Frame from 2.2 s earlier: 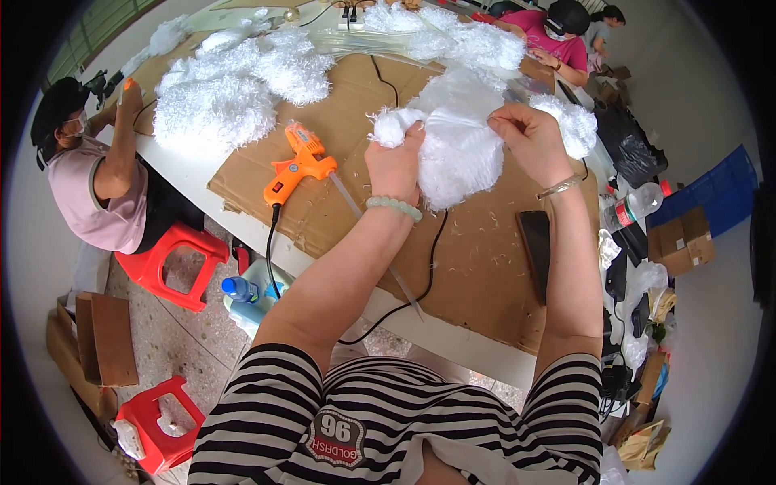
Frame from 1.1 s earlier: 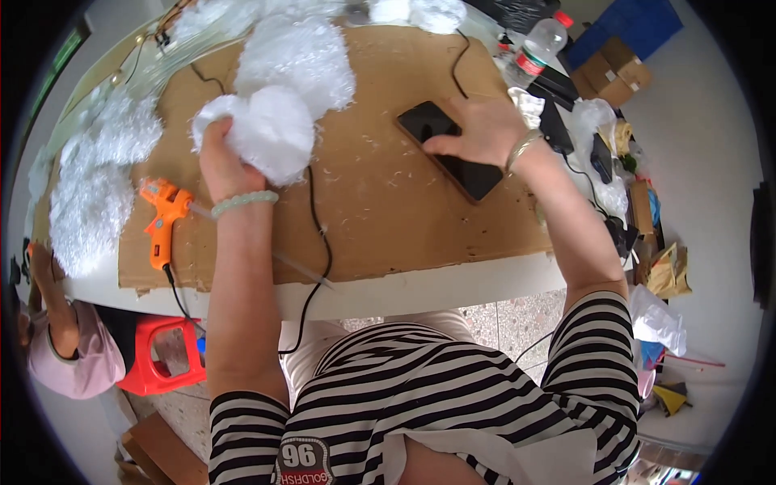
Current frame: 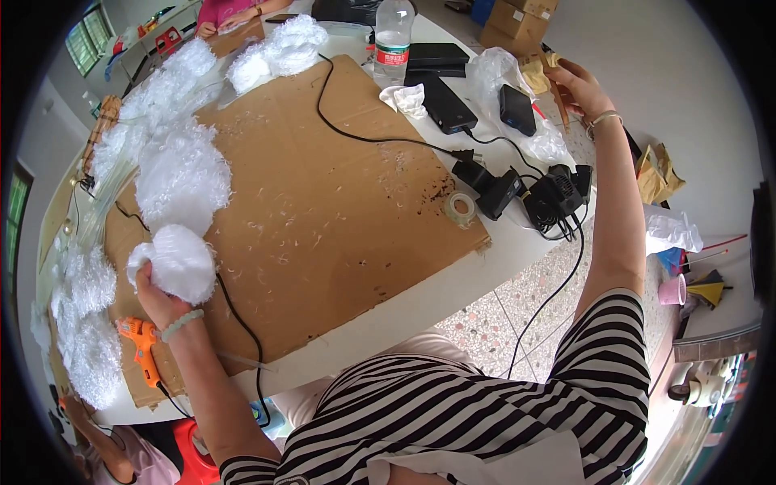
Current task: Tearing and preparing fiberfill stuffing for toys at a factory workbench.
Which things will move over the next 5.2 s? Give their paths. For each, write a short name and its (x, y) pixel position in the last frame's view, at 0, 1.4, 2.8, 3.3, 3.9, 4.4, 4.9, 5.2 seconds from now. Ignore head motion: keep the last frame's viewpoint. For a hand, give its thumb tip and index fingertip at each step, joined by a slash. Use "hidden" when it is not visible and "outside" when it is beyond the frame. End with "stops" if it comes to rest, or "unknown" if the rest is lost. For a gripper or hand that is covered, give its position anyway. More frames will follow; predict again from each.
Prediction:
black smartphone: (558, 99) (495, 98) (502, 96) (498, 108) stops
thin white fabric sheet: hidden hidden hidden hidden hidden (181, 210) (182, 131) (144, 173)
right hand: (549, 72)/(554, 63) (496, 112)/(501, 75) (521, 127)/(513, 83) (484, 70)/(468, 42) (175, 241)/(175, 229) (179, 171)/(179, 174) (199, 97)/(188, 91) (147, 138)/(145, 123)

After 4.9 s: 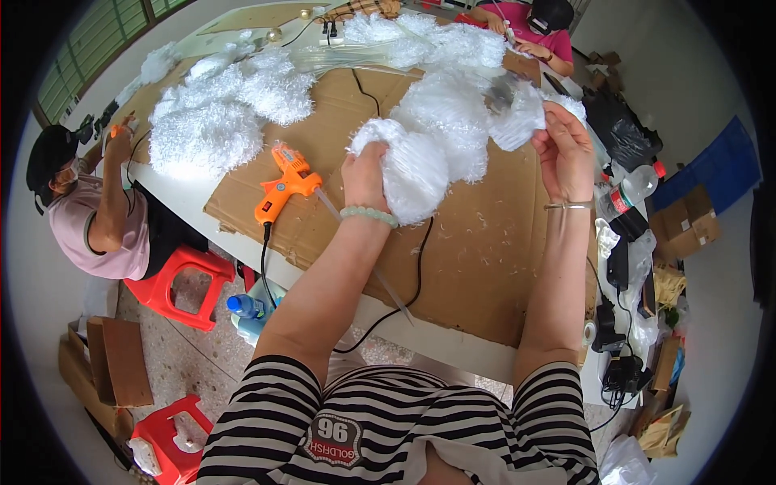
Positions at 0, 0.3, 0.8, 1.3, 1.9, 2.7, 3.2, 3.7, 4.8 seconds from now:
bundle of white fluffy fabric sheets: (405, 167) (413, 164) (414, 174) (394, 162) (398, 157) (404, 156) (396, 152) (409, 164) (389, 150)
thin white fabric sheet: (515, 114) (449, 94) hidden hidden hidden hidden hidden hidden hidden
thin white fabric sheet: hidden hidden hidden (464, 115) (447, 101) hidden hidden hidden hidden
thin white fabric sheet: hidden hidden hidden hidden hidden (437, 131) (483, 96) hidden hidden
left hand: (381, 144)/(378, 141) (399, 140)/(394, 135) (411, 141)/(406, 131) (374, 140)/(365, 135) (360, 126)/(369, 126) (391, 135)/(385, 130) (363, 128)/(364, 132) (397, 125)/(399, 125) (351, 124)/(363, 129)
right hand: (550, 115)/(545, 100) (484, 82)/(484, 69) (422, 144)/(427, 141) (502, 109)/(498, 106) (462, 95)/(476, 96) (463, 110)/(457, 108) (509, 80)/(507, 78) (411, 135)/(414, 128) (432, 103)/(433, 92)

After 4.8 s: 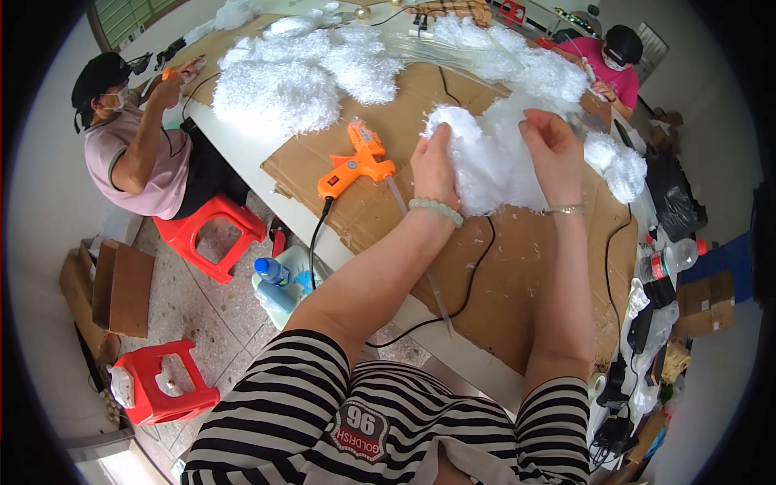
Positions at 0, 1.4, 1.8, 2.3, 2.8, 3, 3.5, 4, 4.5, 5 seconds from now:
bundle of white fluffy fabric sheets: (473, 160) (479, 170) (488, 180) (458, 164) (472, 172) (463, 172) (459, 177) (466, 182) stops
thin white fabric sheet: hidden hidden hidden (618, 131) (577, 127) hidden hidden hidden hidden hidden
left hand: (443, 124)/(452, 132) (454, 130)/(460, 131) (490, 143)/(487, 138) (441, 139)/(433, 140) (458, 142)/(452, 141) (456, 144)/(451, 140) (452, 147)/(452, 139) (458, 149)/(461, 144) (455, 147)/(459, 143) (462, 147)/(462, 142)
right hand: (525, 128)/(527, 117) (543, 134)/(540, 127) (496, 145)/(498, 141) (648, 142)/(643, 137) (591, 143)/(592, 133) (676, 243)/(680, 244) (583, 425)/(572, 435) (591, 413)/(583, 416) (616, 347)/(613, 344) (620, 277)/(616, 267)

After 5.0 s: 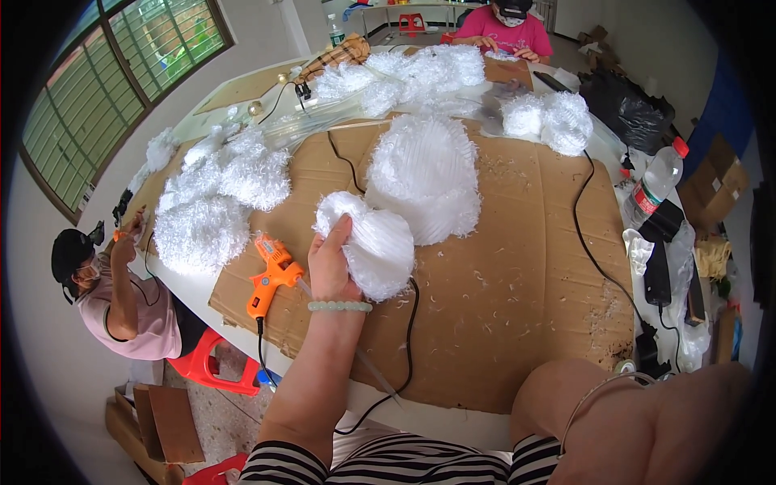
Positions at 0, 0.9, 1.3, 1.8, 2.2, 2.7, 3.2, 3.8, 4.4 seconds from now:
bundle of white fluffy fabric sheets: (373, 245) (371, 246) (382, 247) (360, 235) (373, 236) (373, 236) (374, 236) (396, 258) (364, 235)
pile of white fluffy fabric sheets: (424, 176) (424, 176) (424, 176) (424, 176) (424, 176) (409, 168) (396, 164) (380, 186) (380, 186)
thin white fabric sheet: hidden hidden hidden (524, 89) (433, 147) hidden hidden hidden hidden
left hand: (346, 218)/(348, 210) (334, 210)/(355, 199) (358, 209)/(364, 201) (324, 221)/(323, 220) (326, 213)/(343, 207) (324, 214)/(342, 204) (326, 213)/(343, 201) (367, 207)/(379, 201) (328, 218)/(330, 218)
right hand: (405, 401)/(392, 388) (363, 215)/(365, 207) (375, 201)/(379, 198) (569, 83)/(556, 75) (474, 135)/(471, 129) (414, 195)/(436, 170) (394, 169)/(408, 163) (391, 210)/(393, 202) (549, 123)/(518, 106)

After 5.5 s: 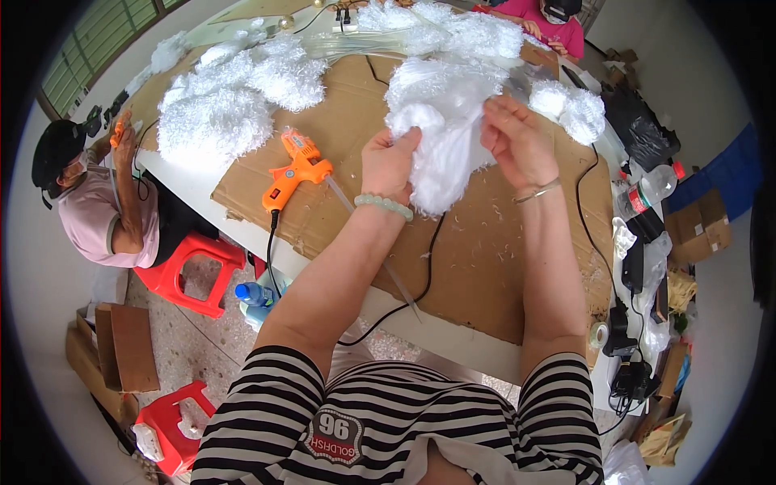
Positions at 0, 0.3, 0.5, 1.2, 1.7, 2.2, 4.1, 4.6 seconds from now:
bundle of white fluffy fabric sheets: (434, 158) (392, 141) (400, 139) (446, 167) (431, 145) (433, 149) (472, 174) (470, 174)
thin white fabric sheet: (466, 124) (557, 98) (497, 119) hidden hidden hidden hidden hidden
thin white fabric sheet: hidden hidden hidden hidden (562, 83) (470, 112) hidden hidden
left hand: (420, 130)/(421, 127) (364, 123)/(363, 125) (364, 118)/(366, 119) (444, 129)/(445, 124) (401, 124)/(404, 126) (403, 118)/(408, 118) (289, 241)/(276, 198) (286, 233)/(276, 199)
right hand: (483, 113)/(482, 108) (589, 94)/(580, 87) (532, 102)/(524, 99) (457, 127)/(457, 128) (610, 97)/(595, 73) (498, 117)/(500, 108) (484, 143)/(480, 137) (482, 144)/(478, 138)

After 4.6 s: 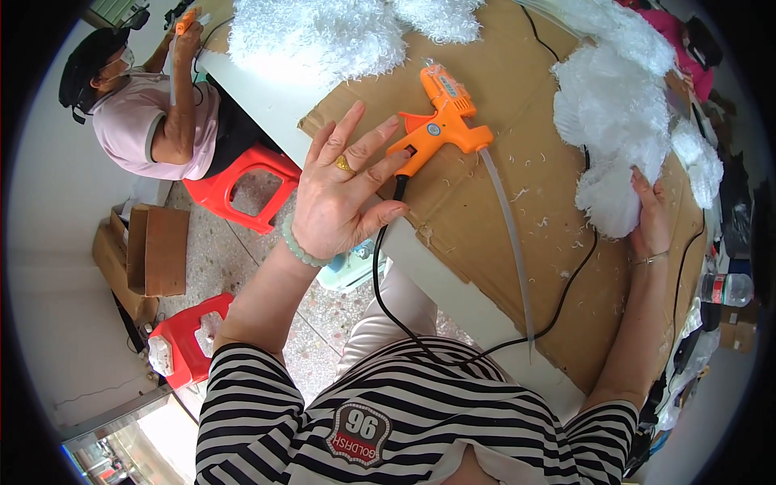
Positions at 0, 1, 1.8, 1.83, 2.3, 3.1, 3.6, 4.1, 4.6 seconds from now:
orange hot glue gun: (444, 124) (444, 124) (445, 124) (445, 124) (467, 131) (435, 114) stops
left hand: (409, 209)/(403, 156) (413, 205)/(406, 152) (420, 185)/(407, 149) (421, 183)/(407, 149) (464, 158)/(459, 150) (397, 79)/(424, 68) (398, 75)/(426, 65) (418, 67)/(432, 58) (409, 67)/(424, 54)

